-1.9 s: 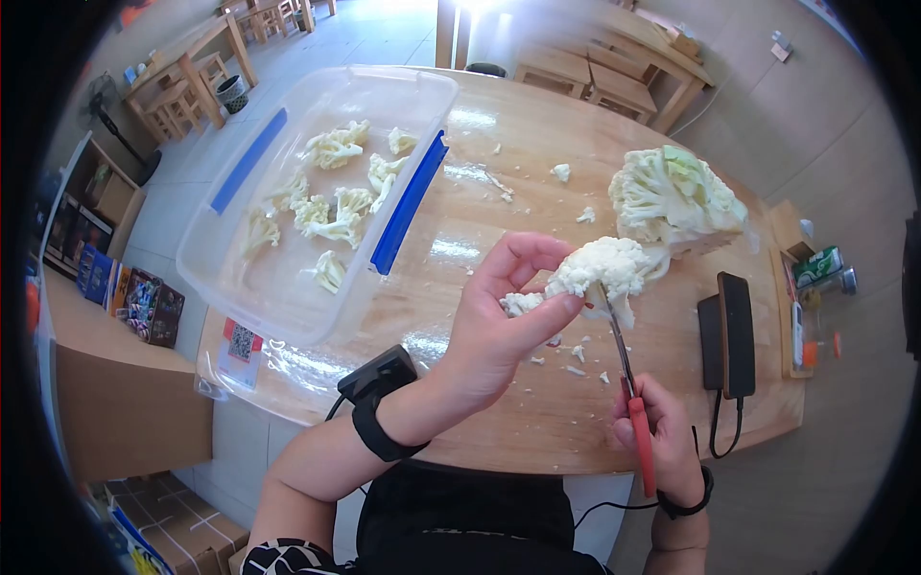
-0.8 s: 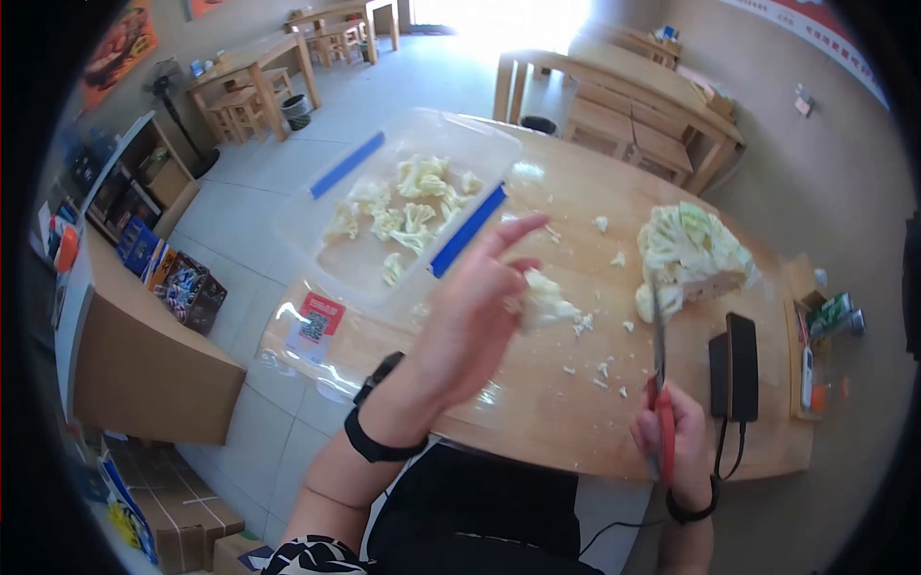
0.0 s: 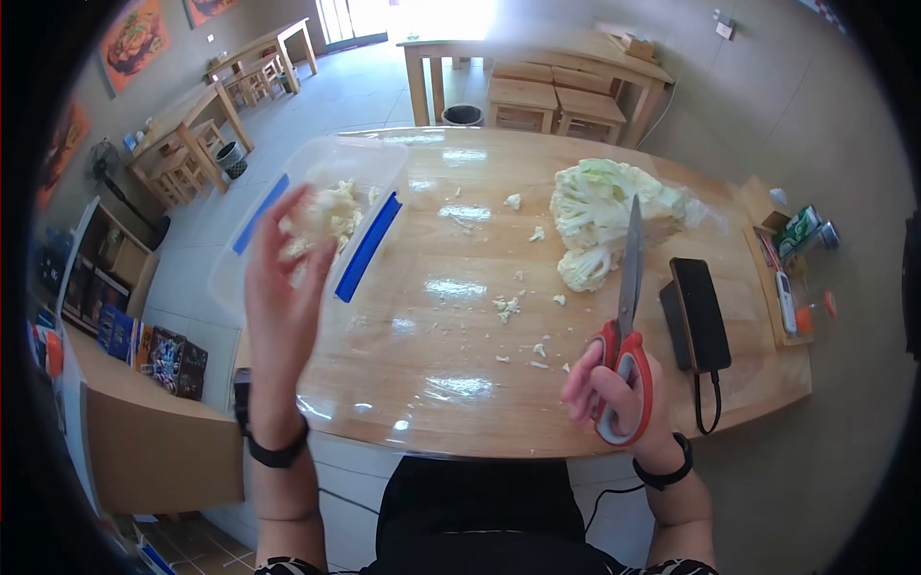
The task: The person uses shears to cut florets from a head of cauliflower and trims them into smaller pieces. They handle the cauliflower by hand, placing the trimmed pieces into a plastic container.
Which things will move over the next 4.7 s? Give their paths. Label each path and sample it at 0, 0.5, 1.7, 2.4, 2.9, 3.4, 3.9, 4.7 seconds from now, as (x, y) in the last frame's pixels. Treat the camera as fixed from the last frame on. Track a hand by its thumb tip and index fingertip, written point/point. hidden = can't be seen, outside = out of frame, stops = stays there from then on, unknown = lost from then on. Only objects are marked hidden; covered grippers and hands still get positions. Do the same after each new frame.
red-handled shears: (625, 333) (683, 348) (652, 296) (624, 282) (612, 268) (553, 321) stops
large white cauliflower floret: (584, 267) (584, 267) (570, 265) (533, 303) (507, 287) (426, 235) (435, 240) (443, 257)
left hand: (334, 240)/(304, 193) (375, 290)/(392, 263) (577, 281)/(564, 258) (502, 309)/(522, 259) (505, 327)/(510, 247) (455, 261)/(417, 203) (462, 268)/(425, 211) (472, 278)/(432, 226)
right hand: (593, 372)/(588, 366) (674, 364)/(686, 368) (645, 286)/(661, 324) (559, 334)/(585, 296) (585, 295)/(582, 292) (534, 355)/(558, 325) (541, 360)/(557, 326) (542, 352)/(567, 336)

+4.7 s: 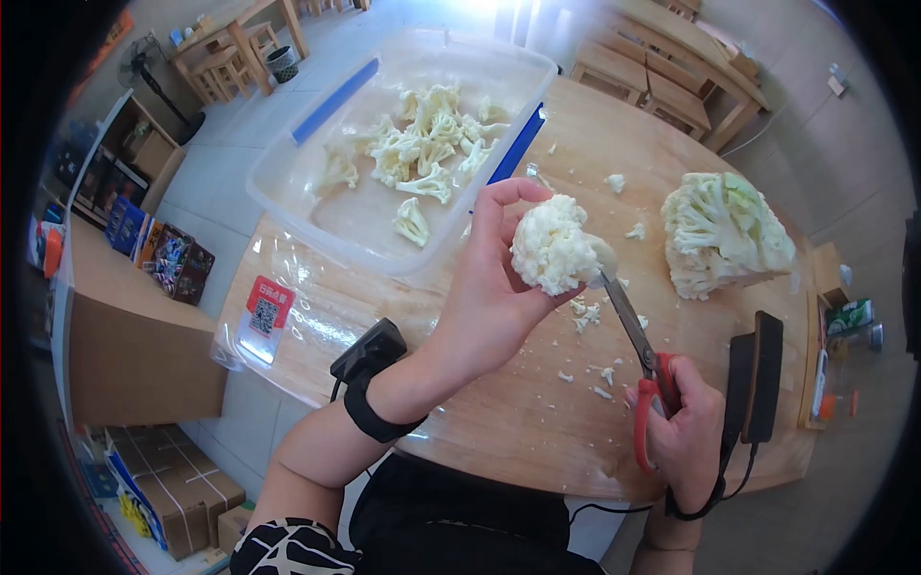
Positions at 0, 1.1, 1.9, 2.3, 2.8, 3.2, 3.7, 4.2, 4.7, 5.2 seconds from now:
red-handled shears: (648, 368) (679, 45) (671, 430) (664, 428) (764, 365) (735, 329) (740, 336) (764, 326) (712, 342) (643, 361)
large white cauliflower floret: (558, 247) (583, 263) (612, 299) (610, 288) (608, 291) (649, 319) (657, 311) (703, 315) (598, 228) (575, 211)
left hand: (585, 286)/(548, 195) (596, 310)/(587, 215) (620, 375)/(631, 225) (617, 357)/(630, 226) (616, 347)/(623, 224) (622, 384)/(636, 238) (630, 366)/(648, 269) (440, 146)/(421, 46) (605, 277)/(586, 181) (570, 256)/(552, 153)
right hand: (626, 395)/(658, 383) (620, 107)/(649, 99) (639, 469)/(676, 439) (635, 461)/(661, 444) (665, 428)/(722, 378) (645, 362)/(679, 307) (645, 356)/(688, 308) (707, 354)/(714, 295) (673, 370)/(695, 330) (611, 400)/(636, 365)

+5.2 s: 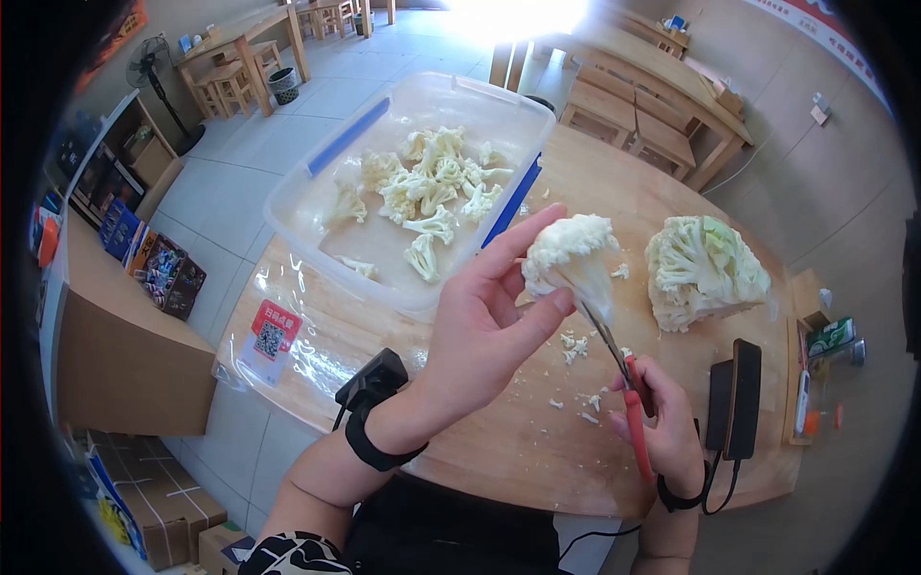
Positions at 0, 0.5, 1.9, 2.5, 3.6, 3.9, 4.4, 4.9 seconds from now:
red-handled shears: (627, 385) (616, 387) (686, 371) (621, 400) (619, 397) (611, 402) (602, 399) (594, 399)
large white cauliflower floret: (573, 259) (565, 267) (596, 300) (574, 281) (568, 275) (575, 282) (567, 277) (553, 266)
left hand: (568, 295)/(555, 209) (567, 298)/(557, 225) (596, 332)/(587, 255) (570, 313)/(568, 240) (563, 305)/(545, 240) (573, 312)/(558, 251) (563, 311)/(543, 247) (559, 288)/(538, 244)
right hand: (600, 421)/(621, 389) (599, 414)/(616, 407) (658, 416)/(661, 373) (589, 435)/(616, 402) (587, 433)/(613, 405) (579, 433)/(604, 411) (572, 434)/(590, 414) (570, 435)/(584, 427)

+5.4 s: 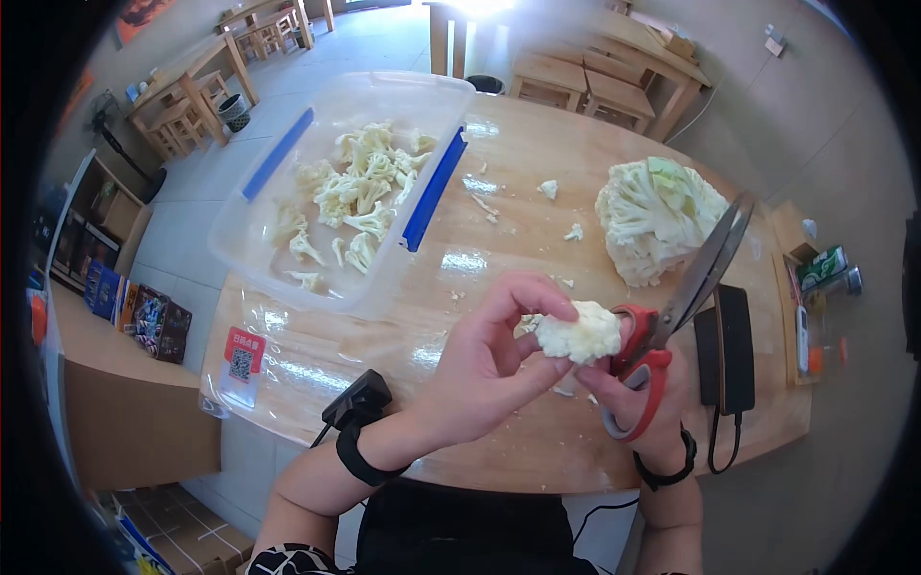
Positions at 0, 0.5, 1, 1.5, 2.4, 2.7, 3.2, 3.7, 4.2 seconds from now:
red-handled shears: (659, 336) (660, 337) (659, 323) (624, 322) (638, 312) (601, 289) (600, 332) (583, 331) (626, 299)
large white cauliflower floret: (578, 333) (578, 356) (581, 337) (565, 339) (582, 335) (527, 296) (503, 273) (490, 273) (475, 250)
left hand: (567, 370)/(569, 315) (572, 391)/(568, 324) (574, 359)/(561, 302) (563, 356)/(554, 315) (575, 363)/(586, 311) (533, 326)/(508, 271) (504, 302)/(478, 255) (502, 284)/(489, 258) (492, 257)/(464, 212)
right hand: (575, 379)/(605, 325) (583, 394)/(592, 331) (591, 368)/(596, 322) (572, 379)/(588, 333) (582, 375)/(589, 338) (598, 337)/(615, 307) (588, 364)/(622, 330) (579, 360)/(601, 340) (600, 329)/(623, 315)

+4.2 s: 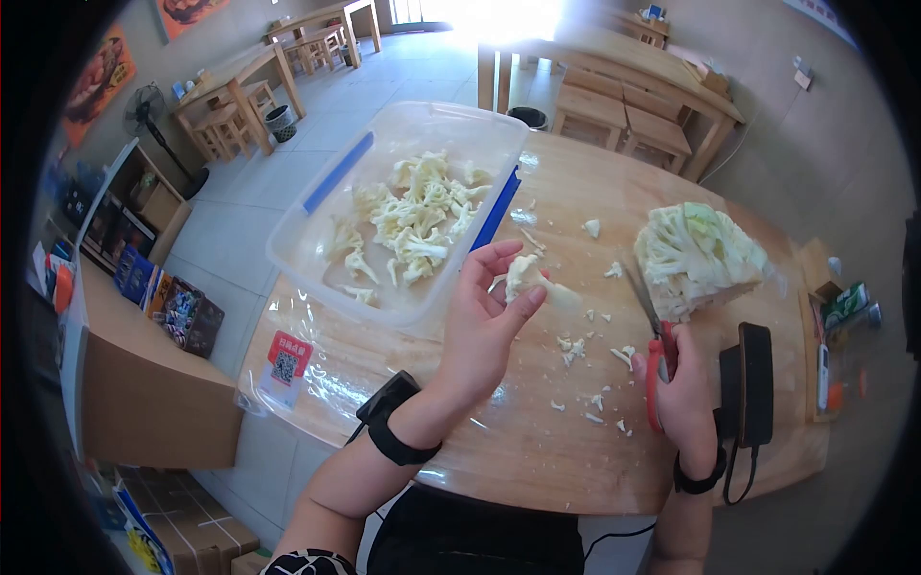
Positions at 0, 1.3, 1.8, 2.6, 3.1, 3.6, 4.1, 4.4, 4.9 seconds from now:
red-handled shears: (658, 333) (620, 360) (641, 371) (698, 406) (772, 325) (765, 291) (747, 290) (750, 312) (762, 314)
head of cauliflower: (696, 259) (696, 259) (696, 259) (696, 259) (696, 259) (705, 272) (710, 274) (720, 279) (710, 282)
large white cauliflower floret: (530, 282) (560, 326) (565, 341) hidden hidden hidden hidden hidden hidden
left hand: (544, 289)/(520, 247) (566, 339)/(542, 283) (563, 356)/(548, 308) (503, 257)/(501, 204) (661, 255)/(645, 196) (681, 263)/(669, 230) (692, 279)/(676, 242) (703, 282)/(690, 245) (638, 249)/(627, 230)
right hand: (633, 360)/(654, 348) (600, 378)/(605, 397) (616, 386)/(632, 373) (706, 440)/(726, 414) (791, 356)/(809, 325) (794, 318)/(808, 296) (790, 314)/(793, 309) (767, 313)/(773, 307) (770, 331)/(784, 323)

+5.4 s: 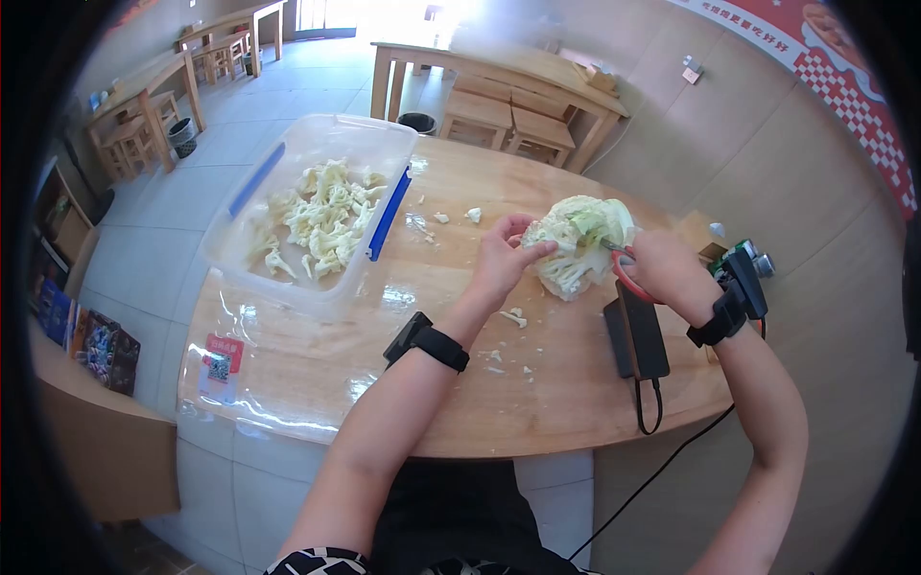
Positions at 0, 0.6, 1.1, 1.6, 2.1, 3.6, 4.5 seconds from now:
red-handled shears: (619, 259) (620, 268) (628, 302) (575, 263) (533, 311) (562, 301) (533, 308)
greenish cauliflower chunk: hidden (551, 256) (497, 273) (505, 299) (468, 283) (468, 266) (450, 265)
left hand: (556, 246)/(540, 222) (553, 274)/(537, 237) (496, 298)/(500, 206) (500, 310)/(500, 234) (472, 292)/(475, 253) (482, 292)/(467, 248) (455, 281)/(452, 239)
right hand: (625, 263)/(643, 260) (621, 267)/(638, 259) (586, 334)/(595, 330) (525, 305)/(541, 271) (523, 362)/(547, 308) (545, 320)/(559, 303) (532, 332)/(550, 306)

